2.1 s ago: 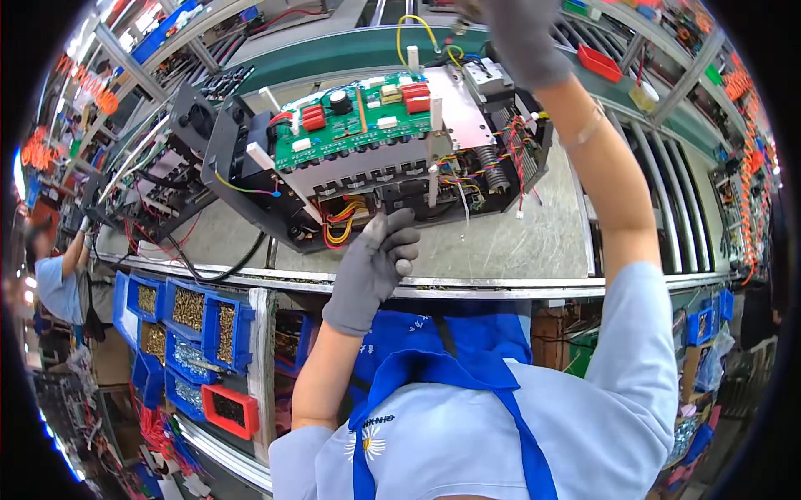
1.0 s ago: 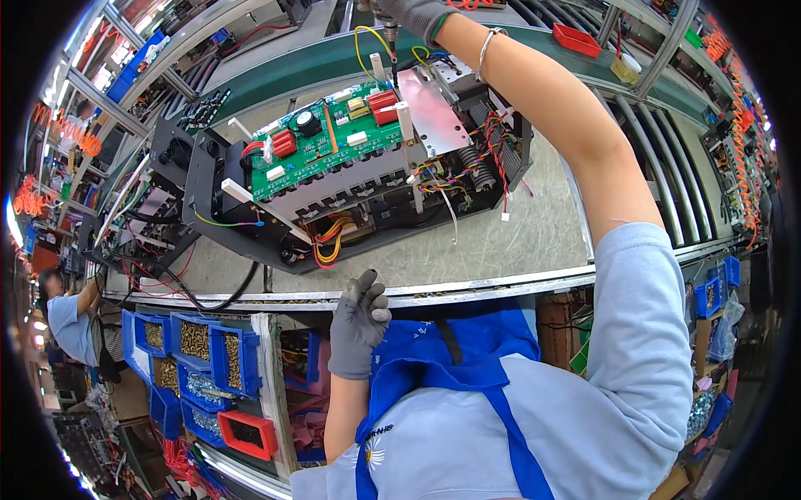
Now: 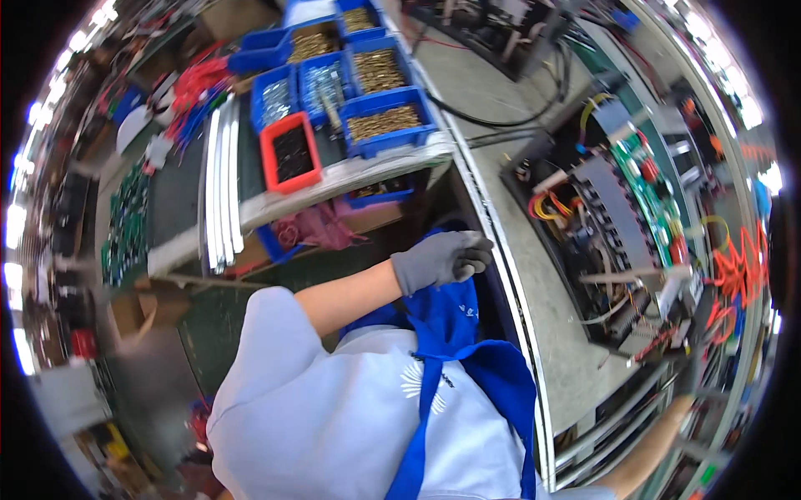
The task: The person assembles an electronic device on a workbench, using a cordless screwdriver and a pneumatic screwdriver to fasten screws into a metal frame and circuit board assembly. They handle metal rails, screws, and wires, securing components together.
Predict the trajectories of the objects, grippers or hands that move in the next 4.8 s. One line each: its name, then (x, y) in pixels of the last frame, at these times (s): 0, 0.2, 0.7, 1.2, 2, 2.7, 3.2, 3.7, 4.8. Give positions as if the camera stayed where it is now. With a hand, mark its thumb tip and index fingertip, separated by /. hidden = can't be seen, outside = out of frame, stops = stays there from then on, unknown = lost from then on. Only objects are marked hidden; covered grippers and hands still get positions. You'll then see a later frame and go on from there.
pneumatic screwdriver: (631, 365) (617, 374) (603, 372) stops
small green circuit board: hidden hidden hidden hidden hidden hidden (129, 235) (195, 191) (193, 150)
small green circuit board: hidden hidden hidden hidden hidden hidden (133, 231) (199, 182) hidden
left hand: (477, 230)/(491, 244) (466, 218)/(479, 230) (423, 175)/(438, 182) (156, 229)/(157, 220) (152, 225)/(139, 227) (149, 227)/(144, 239) (126, 217)/(129, 224) (189, 193)/(181, 209) (168, 189)/(158, 179)
right hand: (697, 346)/(695, 339) (627, 360)/(628, 360) (646, 353)/(649, 355) (618, 238)/(624, 217) (300, 239)/(274, 210) (298, 243)/(276, 213) (295, 245)/(270, 212) (295, 243)/(272, 211) (280, 214)/(263, 179)

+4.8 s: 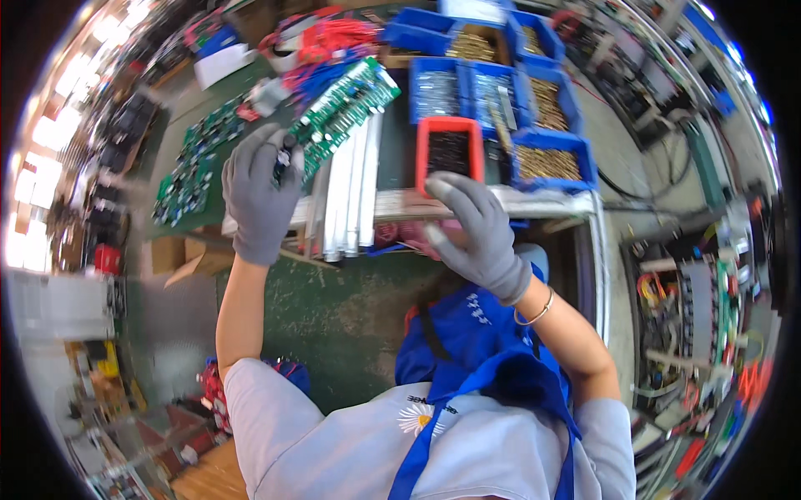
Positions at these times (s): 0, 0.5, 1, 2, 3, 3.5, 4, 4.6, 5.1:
small green circuit board: (338, 115) (644, 335) (715, 426) (724, 387) stops
left hand: (292, 150)/(282, 134) (623, 315)/(652, 288) (651, 345)/(662, 332) (765, 338)/(748, 357) unknown
right hand: (435, 230)/(434, 186) (627, 380)/(638, 365) (717, 429)/(723, 416) (721, 387)/(721, 382) (720, 384)/(718, 382) (736, 399)/(746, 385) unknown

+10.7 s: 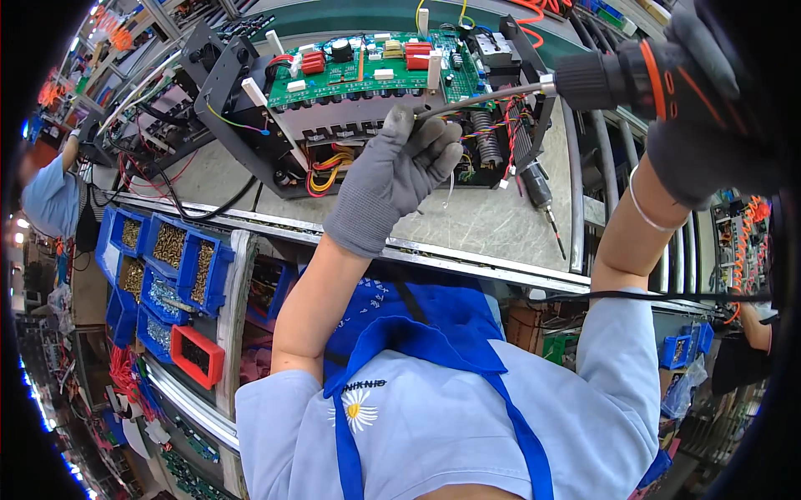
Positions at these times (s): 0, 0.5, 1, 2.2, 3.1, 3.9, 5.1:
orange and black electric screwdriver: hidden hidden hidden outside outside (637, 93) (612, 234)
left hand: (388, 111)/(415, 111) (409, 69)/(446, 80) outside/(426, 1) outside/(487, 4) outside (209, 353)/(204, 347) (125, 230)/(126, 223)

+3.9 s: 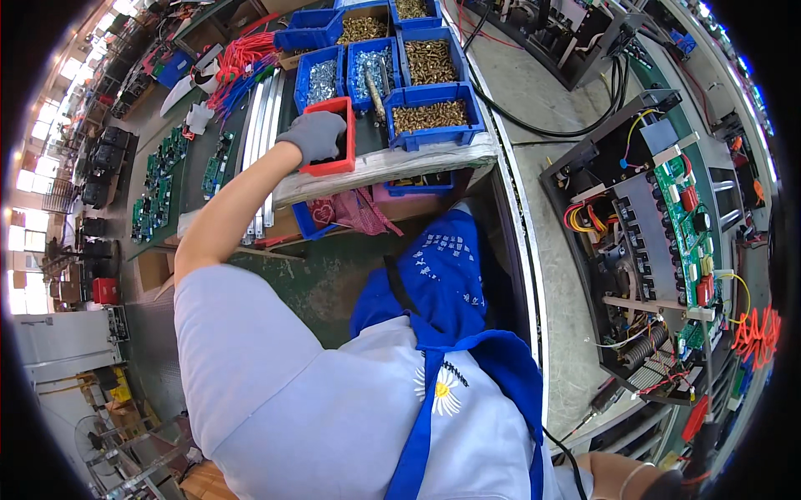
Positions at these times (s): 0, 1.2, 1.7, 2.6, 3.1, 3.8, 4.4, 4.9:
orange and black electric screwdriver: (698, 462) hidden outside outside outside hidden hidden (764, 332)
left hand: (333, 149)/(335, 139) outside outside (644, 301)/(640, 313) (658, 306)/(645, 323) (632, 381)/(663, 319) (543, 301)/(563, 274) (539, 291)/(555, 273)

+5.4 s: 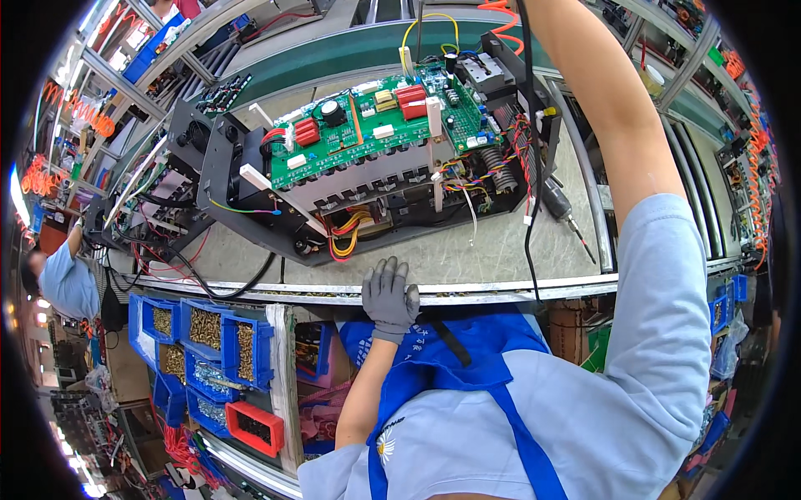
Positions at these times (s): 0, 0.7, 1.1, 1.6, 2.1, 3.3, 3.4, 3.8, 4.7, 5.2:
orange and black electric screwdriver: hidden hidden hidden (668, 296) (670, 339) hidden hidden hidden hidden hidden
left hand: (413, 284)/(404, 264) (410, 285)/(404, 262) (412, 280)/(404, 260) (418, 306)/(419, 295) (289, 248)/(242, 247) (275, 228)/(271, 229) (277, 230)/(272, 232) (282, 251)/(269, 236) (282, 490)/(270, 497) (316, 480)/(294, 483)

